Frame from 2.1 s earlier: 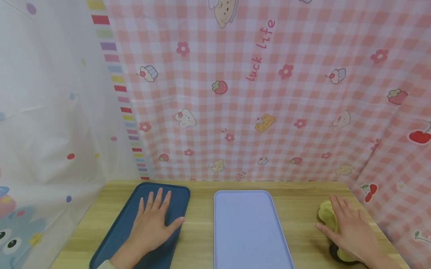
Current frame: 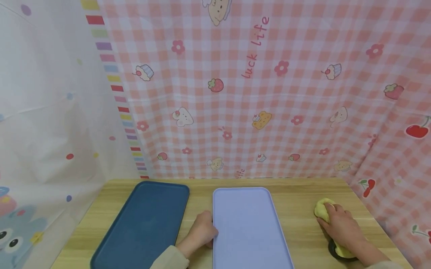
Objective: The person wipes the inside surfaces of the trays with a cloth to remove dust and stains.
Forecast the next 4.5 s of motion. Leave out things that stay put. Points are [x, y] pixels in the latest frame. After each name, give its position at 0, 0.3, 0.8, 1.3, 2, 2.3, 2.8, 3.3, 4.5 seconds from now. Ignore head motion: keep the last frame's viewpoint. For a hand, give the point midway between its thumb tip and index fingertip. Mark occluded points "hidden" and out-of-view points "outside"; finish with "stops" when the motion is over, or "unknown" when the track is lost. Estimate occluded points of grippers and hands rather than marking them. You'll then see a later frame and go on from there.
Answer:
lavender plastic tray: [248, 229] [247, 228] [248, 227] [249, 225] [248, 218] [251, 213] [253, 207] [255, 209] [257, 209]
yellow cloth with black trim: [335, 228] [336, 228] [336, 228] [337, 227] [344, 217] [343, 208] [334, 197] [318, 183] [300, 171]
left hand: [212, 225] [213, 225] [220, 220] [222, 218] [219, 214] [220, 210] [221, 205] stops
right hand: [316, 207] [315, 208] [316, 207] [319, 208] [327, 196] [326, 188] [317, 176] [302, 171] [280, 172]

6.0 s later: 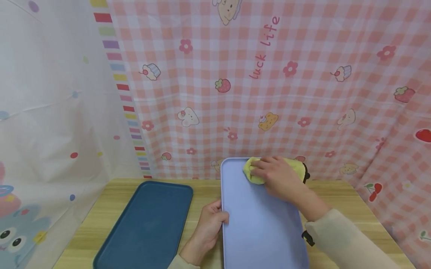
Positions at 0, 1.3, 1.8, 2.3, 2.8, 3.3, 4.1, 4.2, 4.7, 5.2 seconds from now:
yellow cloth with black trim: [276, 170] [255, 172] [254, 180] [255, 185] [262, 186] [275, 187] [299, 186] [301, 186] [304, 188] [305, 197]
right hand: [255, 172] [235, 176] [235, 184] [236, 189] [244, 191] [255, 190] [277, 188] [279, 188] [281, 189] [284, 197]

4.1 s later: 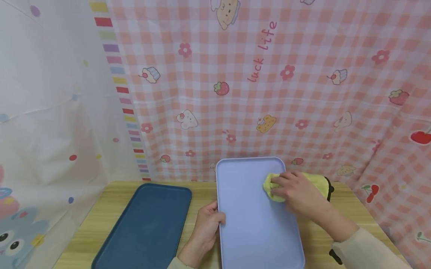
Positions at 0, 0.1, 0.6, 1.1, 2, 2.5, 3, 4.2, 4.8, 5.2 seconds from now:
yellow cloth with black trim: [297, 188] [299, 188] [302, 189] [303, 198] [294, 202] [279, 201] [262, 203] [258, 216] [268, 217] [279, 215]
right hand: [276, 190] [277, 189] [279, 190] [282, 198] [274, 203] [261, 203] [244, 205] [240, 219] [251, 220] [261, 218]

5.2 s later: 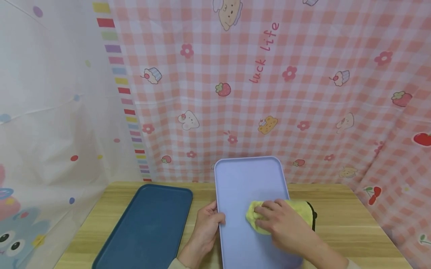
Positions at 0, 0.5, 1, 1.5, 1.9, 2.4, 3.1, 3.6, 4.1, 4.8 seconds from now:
yellow cloth with black trim: [280, 217] [295, 216] [304, 217] [304, 222] [299, 225] [280, 223] [264, 224] [257, 227] [255, 232] [276, 234]
right hand: [263, 220] [276, 218] [283, 217] [284, 221] [280, 224] [262, 225] [247, 229] [239, 234] [238, 244] [258, 243]

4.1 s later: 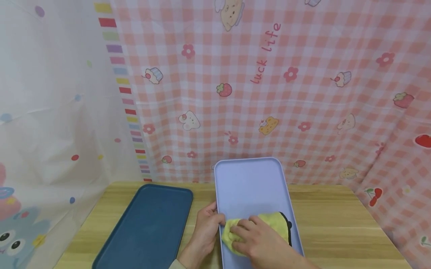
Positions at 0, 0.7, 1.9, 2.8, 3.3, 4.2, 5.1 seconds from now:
yellow cloth with black trim: [256, 233] [276, 235] [309, 239] [307, 253] [288, 253] [260, 255] [258, 234]
right hand: [238, 245] [258, 243] [282, 243] [277, 264] [259, 266] [231, 266] [237, 244]

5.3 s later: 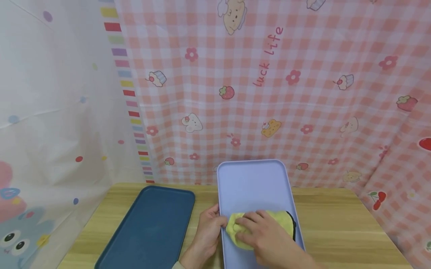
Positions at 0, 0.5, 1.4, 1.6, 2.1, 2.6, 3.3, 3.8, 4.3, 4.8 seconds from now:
yellow cloth with black trim: [260, 229] [257, 211] [253, 182] [254, 179] [264, 177] [278, 176] [285, 176] [288, 183] [288, 192] [290, 201]
right hand: [244, 235] [241, 213] [233, 183] [234, 180] [244, 178] [258, 177] [265, 176] [267, 182] [268, 190] [271, 200]

